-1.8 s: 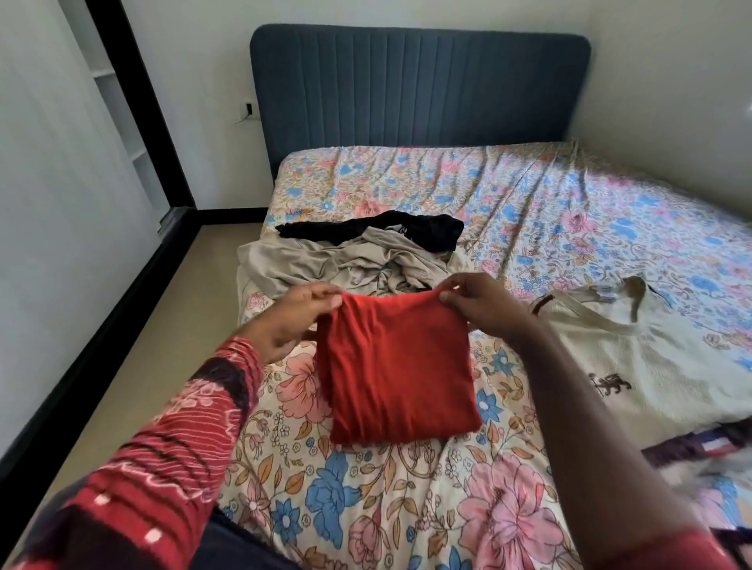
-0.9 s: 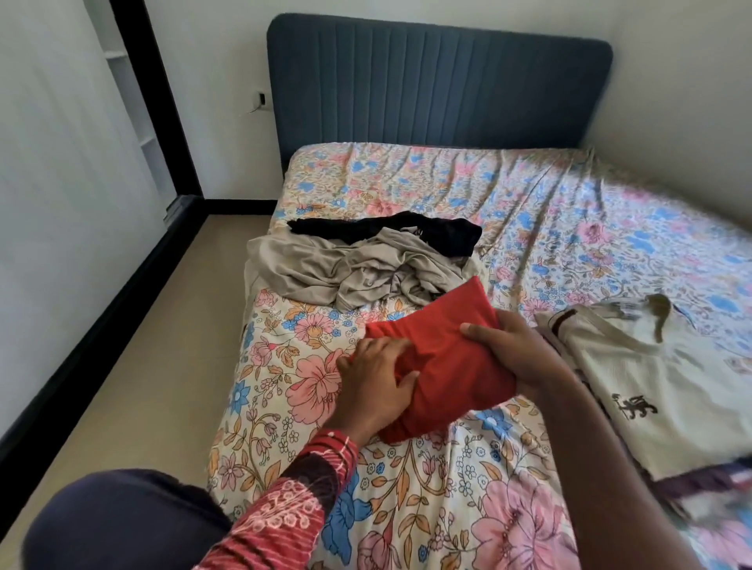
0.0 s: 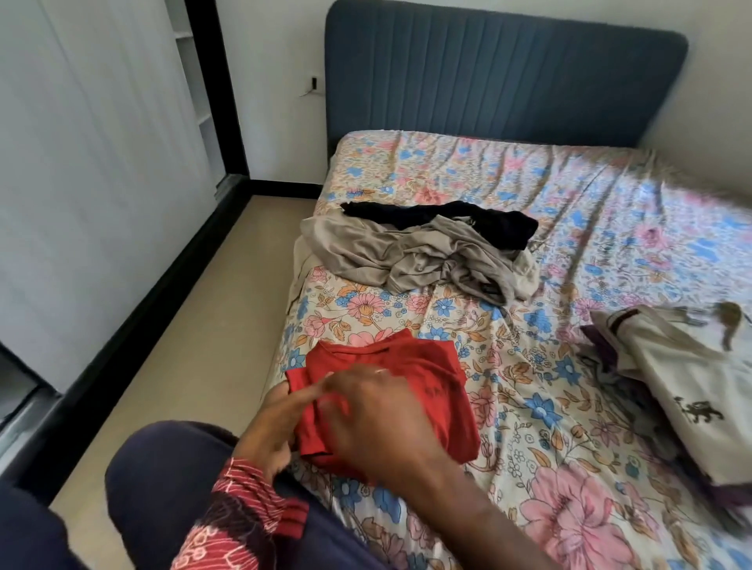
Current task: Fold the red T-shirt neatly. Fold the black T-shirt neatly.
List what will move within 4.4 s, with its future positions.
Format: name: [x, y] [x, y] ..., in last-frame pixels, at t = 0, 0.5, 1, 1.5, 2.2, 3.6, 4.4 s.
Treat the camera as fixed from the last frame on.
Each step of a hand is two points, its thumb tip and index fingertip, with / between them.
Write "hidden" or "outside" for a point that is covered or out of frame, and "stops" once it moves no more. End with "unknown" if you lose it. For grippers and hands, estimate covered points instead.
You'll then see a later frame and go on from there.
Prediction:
red T-shirt: [405, 382] [383, 405] [366, 401] [570, 369] [704, 397] [683, 358] [683, 358]
black T-shirt with white print: [452, 217] [452, 217] [452, 217] [452, 217] [452, 217] [437, 211] [440, 125]
left hand: [342, 379]/[335, 385] [327, 375]/[322, 365] [340, 386]/[318, 357] [560, 360]/[536, 311] [667, 323]/[637, 319] [424, 238]/[424, 241] [410, 116]/[412, 102]
right hand: [334, 396]/[334, 391] [417, 351]/[427, 355] [379, 361]/[388, 356] [654, 335]/[663, 321] outside [486, 226]/[497, 210] [480, 61]/[492, 16]

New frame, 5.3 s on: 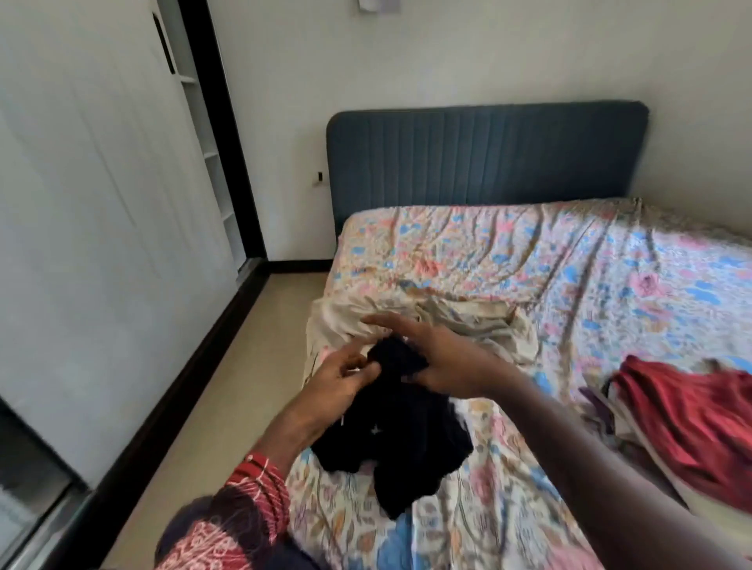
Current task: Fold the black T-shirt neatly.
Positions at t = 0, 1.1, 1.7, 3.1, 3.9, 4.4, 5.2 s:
black T-shirt with white print: [394, 423] [384, 424] [377, 441] [238, 301] [287, 294] [289, 253] [471, 96]
left hand: [380, 374]/[388, 349] [327, 372]/[321, 383] [357, 377]/[344, 395] [113, 146]/[114, 134] [127, 137]/[138, 141] [121, 63]/[134, 57] unknown
right hand: [408, 383]/[372, 321] [430, 376]/[419, 373] [375, 355]/[355, 337] [349, 224]/[354, 214] [408, 149]/[420, 172] [421, 88]/[414, 80] outside

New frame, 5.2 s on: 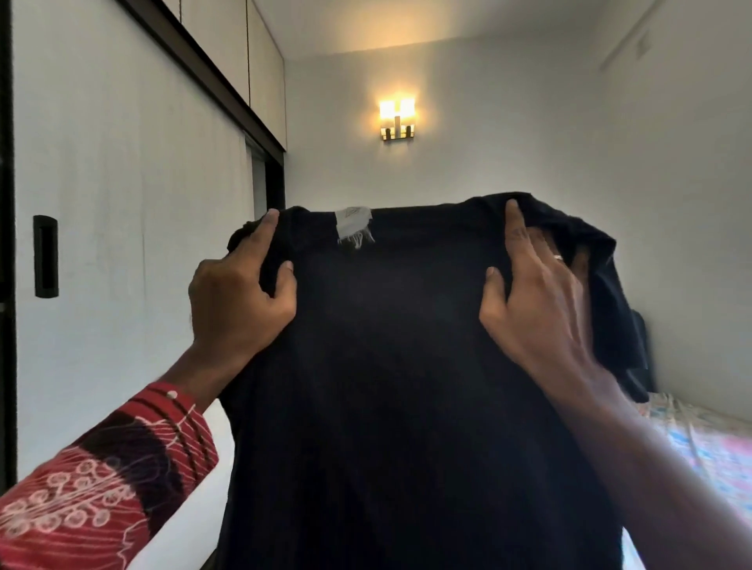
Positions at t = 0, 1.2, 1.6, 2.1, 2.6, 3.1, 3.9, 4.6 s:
black T-shirt with white print: [411, 388] outside outside outside outside outside outside outside
left hand: [283, 261]/[267, 207] [387, 546]/[382, 523] outside [314, 550]/[315, 562] outside outside outside outside
right hand: [495, 270]/[523, 201] [481, 535]/[499, 528] [535, 549]/[554, 555] [569, 525]/[581, 536] outside outside outside [417, 559]/[420, 552]

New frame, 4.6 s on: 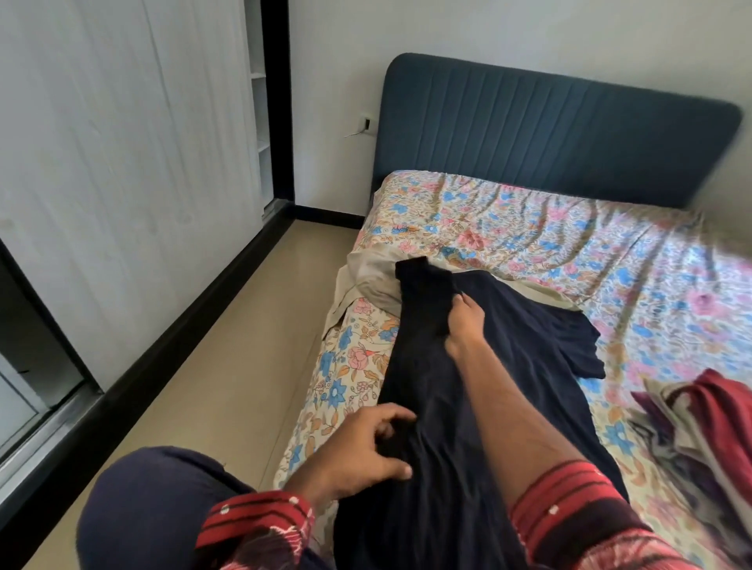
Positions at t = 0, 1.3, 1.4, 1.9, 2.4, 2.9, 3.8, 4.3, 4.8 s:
black T-shirt with white print: [470, 411] [517, 440] [517, 440] [498, 423] [494, 407] [468, 408] [493, 435] [478, 429] [485, 433]
left hand: [418, 482]/[425, 424] [553, 499]/[547, 481] [590, 491]/[602, 474] [602, 495]/[648, 487] [587, 478]/[611, 479] [529, 469]/[536, 464] [547, 392]/[533, 431] [551, 429]/[530, 459] [560, 422]/[532, 418]
right hand: [450, 305]/[450, 300] [572, 402]/[584, 397] [595, 375]/[610, 366] [575, 346]/[584, 354] [580, 298]/[578, 289] [518, 379]/[523, 377] [606, 539]/[606, 527] [585, 568]/[604, 541] outside

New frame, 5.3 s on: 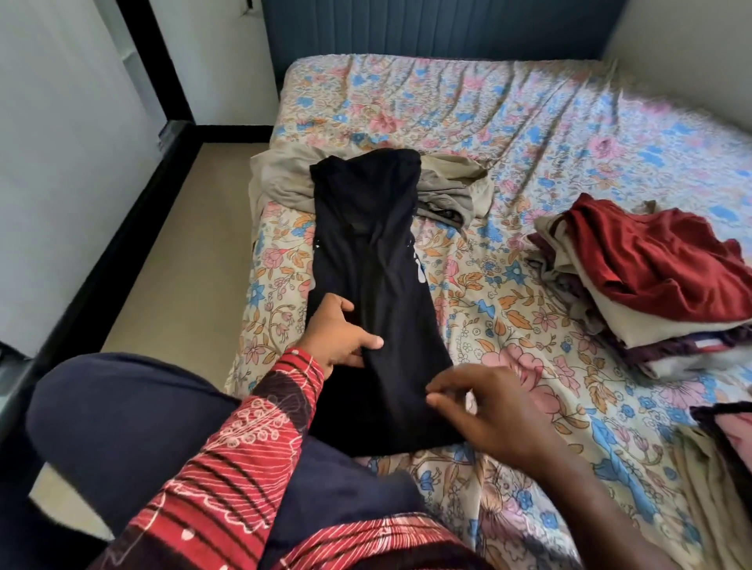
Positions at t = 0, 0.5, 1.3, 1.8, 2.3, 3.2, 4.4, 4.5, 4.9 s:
black T-shirt with white print: [376, 300] [372, 302] [364, 261] [362, 258] [363, 258] [367, 252] [372, 289] [371, 291] [385, 250]
left hand: [380, 343]/[356, 311] [299, 385]/[332, 383] [321, 301]/[300, 323] [302, 284]/[304, 302] [297, 273]/[307, 267] [320, 332]/[341, 314] [314, 239]/[295, 247] [322, 242]/[302, 250] [333, 210]/[324, 187]
right hand: [429, 399]/[426, 395] [459, 386]/[418, 380] [418, 294]/[421, 310] [426, 286]/[435, 291] [429, 287]/[432, 296] [430, 333]/[408, 313] [418, 240]/[439, 250] [410, 237]/[424, 257] [429, 194]/[431, 189]

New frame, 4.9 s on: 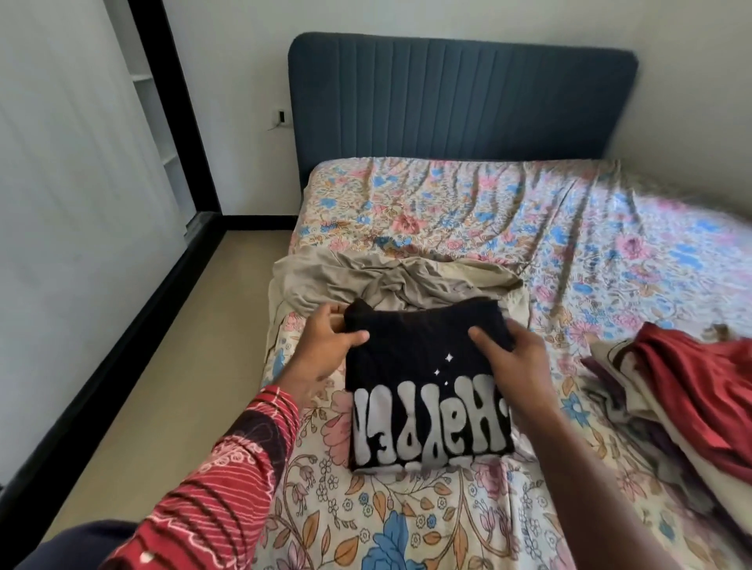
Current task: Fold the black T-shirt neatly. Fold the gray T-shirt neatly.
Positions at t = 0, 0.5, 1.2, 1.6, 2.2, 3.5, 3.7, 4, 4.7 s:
black T-shirt with white print: [428, 385] [381, 452] [379, 465] [410, 434] outside [702, 363] stops
gray T-shirt: [388, 282] [388, 282] [388, 282] [388, 282] [388, 282] [387, 289] [384, 324] [375, 339] [350, 358]
left hand: [366, 334]/[357, 308] [275, 429]/[304, 414] [342, 449]/[331, 460] [384, 428]/[383, 395] outside [403, 299]/[412, 313] [397, 339]/[399, 344] [370, 365]/[370, 365] [302, 394]/[287, 386]
right hand: [478, 326]/[479, 318] outside/[354, 558] [398, 394]/[414, 409] [477, 392]/[475, 376] outside [434, 287]/[430, 297] [410, 388]/[413, 392] [399, 438]/[407, 385] [345, 472]/[326, 438]

